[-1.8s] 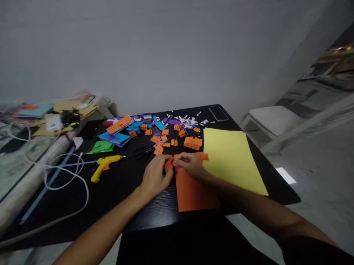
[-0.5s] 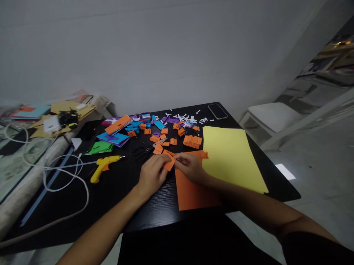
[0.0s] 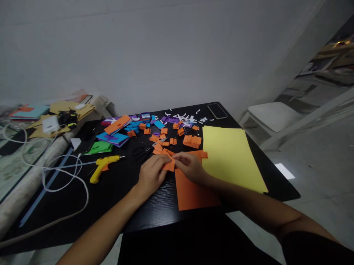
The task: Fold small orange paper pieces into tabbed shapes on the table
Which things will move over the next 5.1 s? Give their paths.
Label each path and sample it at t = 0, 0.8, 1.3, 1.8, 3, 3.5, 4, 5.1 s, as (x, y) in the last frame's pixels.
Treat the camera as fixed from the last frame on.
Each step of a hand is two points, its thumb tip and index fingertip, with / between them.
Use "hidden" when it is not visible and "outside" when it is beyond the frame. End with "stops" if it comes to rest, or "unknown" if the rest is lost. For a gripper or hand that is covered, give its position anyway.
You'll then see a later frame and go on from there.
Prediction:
left hand: (164, 165)/(172, 162) (165, 163)/(163, 157) (168, 163)/(163, 159) (168, 162)/(165, 162) (173, 159)/(167, 155) (167, 158)/(165, 157) (169, 159)/(170, 160) (169, 159)/(169, 163)
right hand: (172, 162)/(171, 159) (175, 159)/(171, 160) (172, 160)/(171, 161) (170, 165)/(172, 159) (175, 155)/(177, 153) (172, 159)/(175, 156) stops

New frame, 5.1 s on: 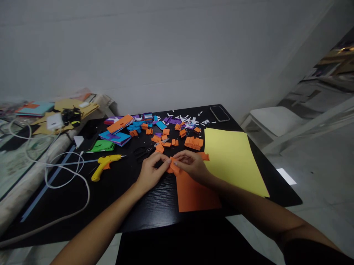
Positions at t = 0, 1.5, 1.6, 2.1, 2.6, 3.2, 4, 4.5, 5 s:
right hand: (173, 162)/(174, 158) (172, 164)/(173, 159) (172, 164)/(173, 159) (172, 163)/(172, 158) (174, 160)/(173, 164) (175, 161)/(174, 165) (173, 163)/(175, 167) (173, 163)/(173, 165) (171, 164)/(174, 163)

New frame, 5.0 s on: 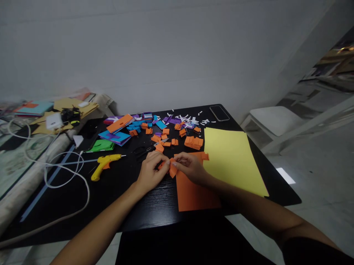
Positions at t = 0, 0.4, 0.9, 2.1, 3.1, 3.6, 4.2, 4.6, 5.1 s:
left hand: (170, 161)/(169, 166) (169, 161)/(170, 163) (167, 158)/(167, 162) (165, 164)/(169, 165) (162, 165)/(167, 167) (162, 165)/(167, 167) (161, 164)/(166, 166) (160, 160)/(165, 163) (160, 160)/(165, 163)
right hand: (171, 164)/(174, 162) (171, 165)/(173, 162) (177, 154)/(175, 154) (173, 163)/(172, 163) (172, 181)/(171, 170) (172, 184)/(172, 172) (173, 179)/(173, 170) (170, 174)/(172, 165) (172, 173)/(172, 165)

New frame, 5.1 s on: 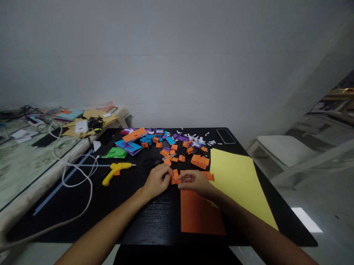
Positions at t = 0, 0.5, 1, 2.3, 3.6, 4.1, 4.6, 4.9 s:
small creased orange paper piece: (175, 177) (176, 176) (175, 174) (179, 186) (180, 187) (178, 186) (177, 190) (179, 193)
left hand: (167, 174)/(172, 177) (167, 173)/(172, 177) (170, 175)/(172, 171) (178, 182)/(177, 182) (179, 182)/(178, 183) (179, 180)/(177, 179) (178, 186)/(177, 180) (179, 191)/(176, 182)
right hand: (178, 189)/(178, 181) (177, 181)/(180, 182) (183, 176)/(183, 180) (179, 178)/(180, 180) (182, 180)/(180, 178) (181, 182)/(180, 180) (183, 190)/(177, 187) (178, 194)/(177, 187)

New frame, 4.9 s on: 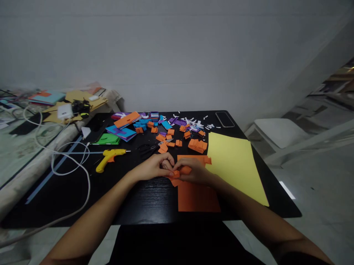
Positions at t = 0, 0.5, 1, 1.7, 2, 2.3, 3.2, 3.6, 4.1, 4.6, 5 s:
left hand: (175, 176)/(173, 167) (175, 174)/(172, 171) (175, 172)/(173, 173) (173, 167)/(173, 169) (173, 167)/(172, 168) (173, 168)/(172, 169) (173, 173)/(171, 167) (174, 172)/(171, 173) stops

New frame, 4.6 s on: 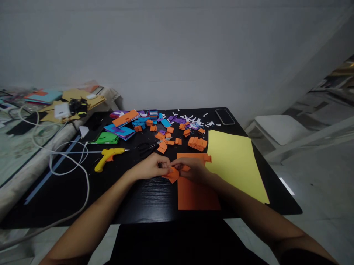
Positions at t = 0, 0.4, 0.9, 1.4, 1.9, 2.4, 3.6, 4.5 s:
left hand: (172, 171)/(169, 173) (173, 172)/(171, 173) (173, 170)/(171, 175) (172, 170)/(169, 173) (171, 169)/(171, 171) (172, 166)/(171, 169) (162, 164)/(170, 162) (171, 174)/(169, 171)

